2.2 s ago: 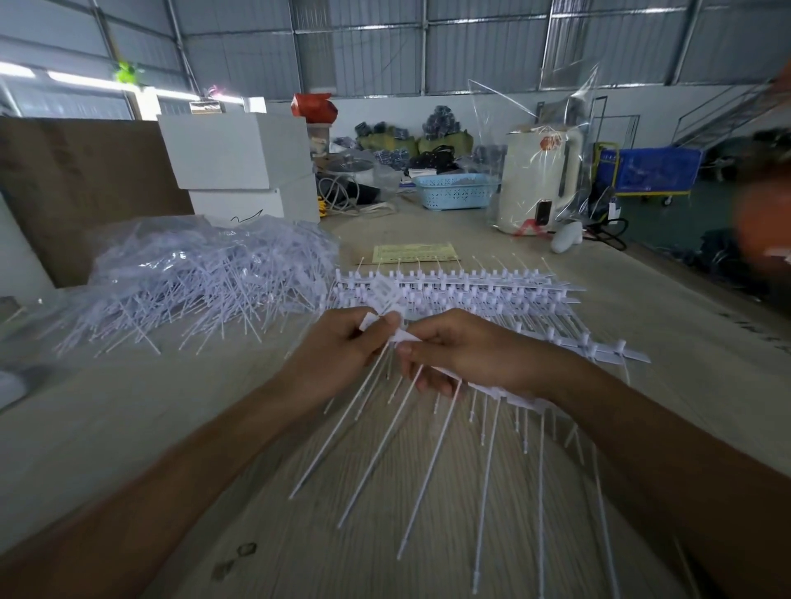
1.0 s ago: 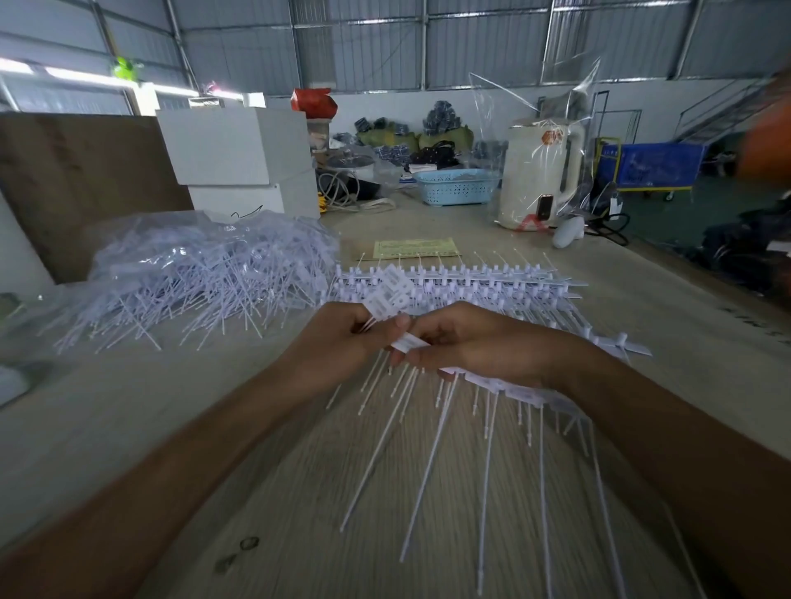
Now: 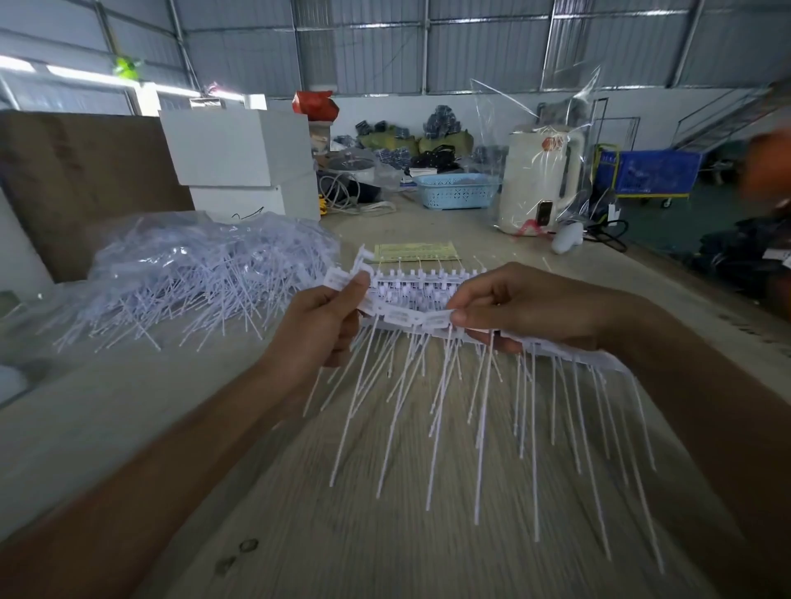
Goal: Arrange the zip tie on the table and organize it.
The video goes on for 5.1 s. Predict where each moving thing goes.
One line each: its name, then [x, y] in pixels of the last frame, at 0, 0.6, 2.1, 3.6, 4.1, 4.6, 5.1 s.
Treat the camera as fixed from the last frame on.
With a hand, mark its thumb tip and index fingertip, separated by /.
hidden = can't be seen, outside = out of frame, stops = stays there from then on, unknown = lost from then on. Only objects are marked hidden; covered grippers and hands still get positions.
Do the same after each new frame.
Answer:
strip of white tagged zip ties: [482, 343] [471, 379] [474, 385] [469, 380] [461, 373] [461, 386] [461, 371]
bunch of separate white zip ties: [352, 279] [358, 280] [374, 294] [354, 287] [361, 282] [336, 271] [341, 270]
left hand: [368, 274]/[341, 322] [374, 285]/[357, 325] [388, 308]/[396, 322] [388, 302]/[367, 333] [394, 312]/[386, 332] [369, 293]/[358, 308] [359, 289]/[365, 308]
right hand: [455, 319]/[454, 336] [393, 331]/[396, 345] [397, 307]/[430, 337] [403, 321]/[417, 339] [396, 309]/[418, 332] [380, 328]/[427, 356] [407, 329]/[383, 315]

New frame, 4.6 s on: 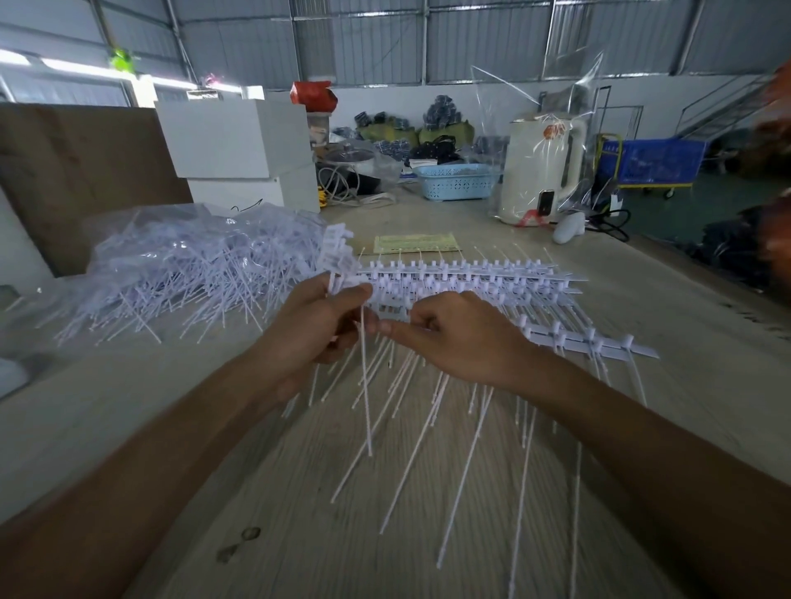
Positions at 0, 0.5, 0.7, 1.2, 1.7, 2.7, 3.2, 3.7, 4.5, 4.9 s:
strip of white tagged zip ties: [463, 377] [463, 361] [468, 363] [462, 368] [458, 378] [458, 358] [447, 363] [434, 363] [442, 354] [442, 341]
bunch of separate white zip ties: [336, 262] [341, 261] [345, 263] [362, 268] [351, 263] [368, 270] [364, 268] [364, 267] [372, 272] [363, 269]
left hand: [369, 284]/[358, 299] [360, 280]/[365, 299] [368, 274]/[378, 307] [389, 302]/[375, 338] [379, 284]/[375, 321] [377, 296]/[380, 321] [388, 298]/[384, 318] [385, 301]/[368, 330] [386, 295]/[381, 332] [374, 289]/[367, 325]
right hand: [381, 319]/[429, 347] [408, 320]/[384, 306] [409, 319]/[385, 299] [395, 331]/[415, 352] [385, 329]/[408, 348] [402, 322]/[394, 329] [393, 322]/[398, 321] [397, 331]/[411, 350] [398, 307]/[412, 332] [411, 317]/[409, 333]

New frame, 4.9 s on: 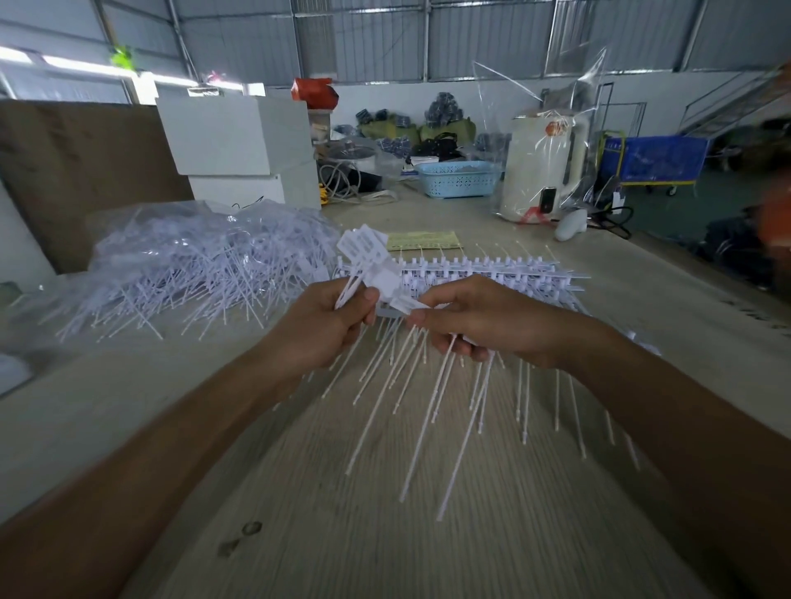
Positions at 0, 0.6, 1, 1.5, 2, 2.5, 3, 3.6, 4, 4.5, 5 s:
strip of white tagged zip ties: [442, 338] [471, 344] [424, 340] [421, 338] [408, 342] [404, 331] [417, 331] [401, 322] [390, 337] [374, 330] [394, 332]
bunch of separate white zip ties: [363, 266] [348, 253] [364, 268] [374, 275] [359, 261] [360, 259] [376, 274] [349, 254] [364, 258] [353, 255] [367, 262]
left hand: [375, 286]/[367, 322] [365, 279]/[370, 309] [383, 291]/[372, 321] [389, 296]/[377, 333] [384, 294]/[356, 317] [390, 286]/[369, 320] [392, 295]/[378, 327] [368, 269]/[372, 306] [381, 289]/[371, 324] [368, 298]/[354, 328] [384, 282]/[374, 327]
right hand: [411, 314]/[409, 330] [448, 336]/[454, 357] [405, 324]/[394, 325] [396, 319]/[400, 325] [391, 320]/[406, 342] [393, 306]/[417, 332] [396, 299]/[449, 331] [392, 325]/[370, 313] [380, 324]/[391, 309] [373, 333]/[365, 295] [384, 320]/[397, 317]

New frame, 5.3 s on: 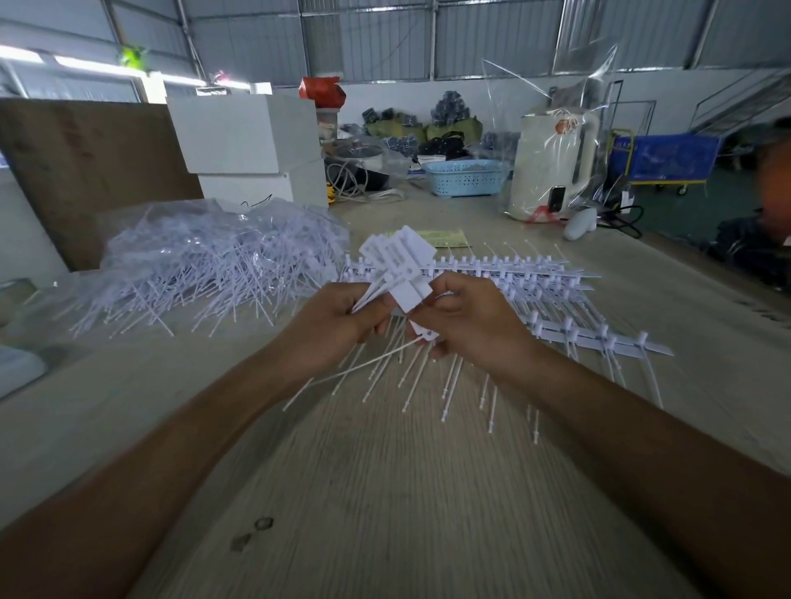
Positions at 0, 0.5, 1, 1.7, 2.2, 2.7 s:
strip of white tagged zip ties: [418, 333] [406, 356] [420, 314] hidden hidden hidden
bunch of separate white zip ties: [393, 274] [368, 271] [385, 283] [389, 290] [382, 295] [408, 325]
left hand: [392, 292]/[379, 331] [367, 286]/[352, 318] [405, 303]/[391, 335] [373, 307]/[368, 300] [372, 301]/[351, 293] [412, 327]/[407, 307]
right hand: [405, 308]/[416, 311] [397, 337]/[398, 337] [413, 292]/[417, 287] [420, 293]/[416, 285] [411, 254]/[431, 200] [420, 343]/[417, 334]

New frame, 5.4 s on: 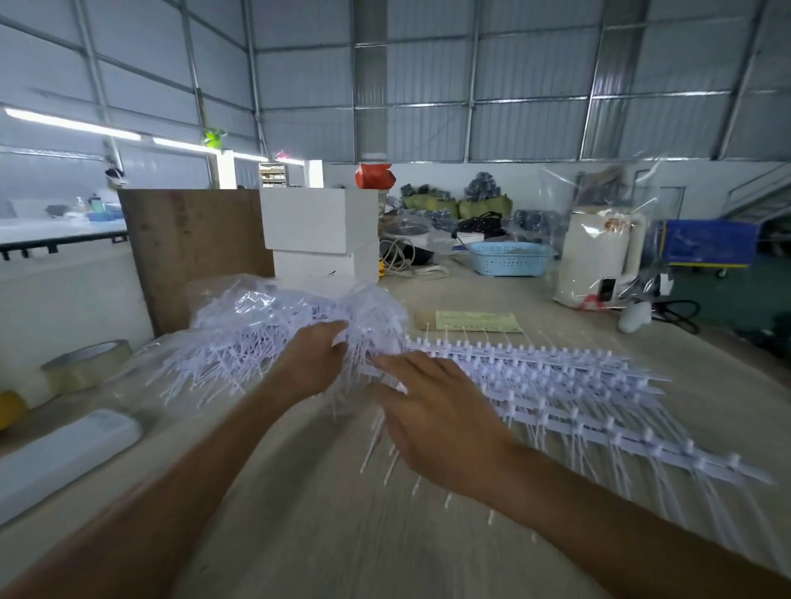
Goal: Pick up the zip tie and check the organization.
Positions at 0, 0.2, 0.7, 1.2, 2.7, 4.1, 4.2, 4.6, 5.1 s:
strip of white tagged zip ties: [531, 417] [531, 417] [567, 429] [577, 422] [564, 388] [597, 455] [603, 468] [601, 443] [607, 408]
left hand: [342, 338]/[349, 325] [388, 358]/[385, 368] [426, 402]/[434, 396] [444, 415]/[448, 385] [448, 405]/[437, 368] [417, 356]/[436, 344] [423, 361]/[444, 349] [460, 378]/[475, 353] [577, 453]/[612, 408]
right hand: [398, 421]/[370, 395] [521, 415]/[497, 406] [637, 446]/[616, 438] [657, 433]/[639, 431] [671, 392]/[654, 384] [651, 443]/[627, 463] [640, 445]/[610, 463] [614, 430]/[574, 404] [616, 393]/[567, 383]

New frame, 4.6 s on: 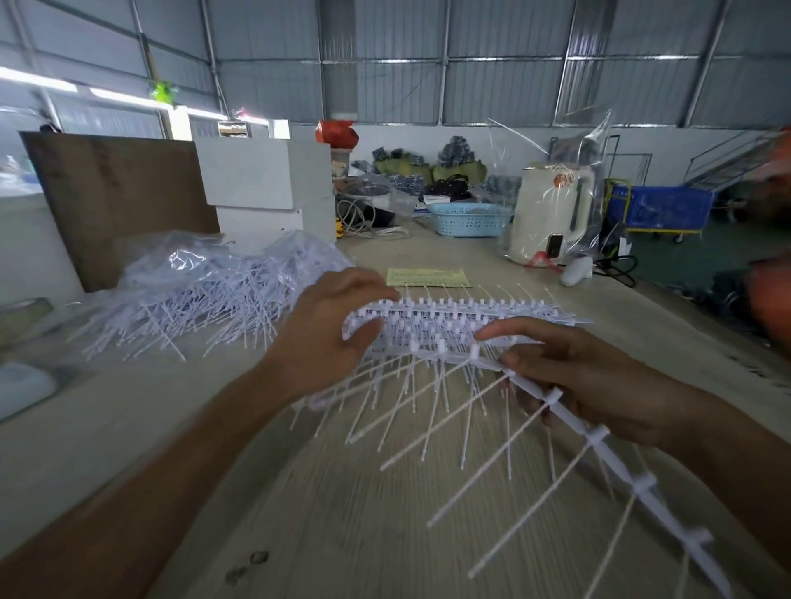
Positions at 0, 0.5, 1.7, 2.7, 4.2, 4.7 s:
strip of white tagged zip ties: [494, 368] [497, 334] [324, 164] [476, 367] [490, 399] [500, 401]
left hand: [379, 319]/[394, 295] [474, 379]/[505, 335] [264, 182]/[294, 159] [328, 324]/[335, 311] [356, 336]/[365, 338] [371, 336]/[375, 339]
right hand: [507, 356]/[478, 336] [507, 321]/[468, 316] [403, 163]/[396, 144] [535, 357]/[528, 372] [373, 357]/[368, 359] [380, 350]/[370, 353]

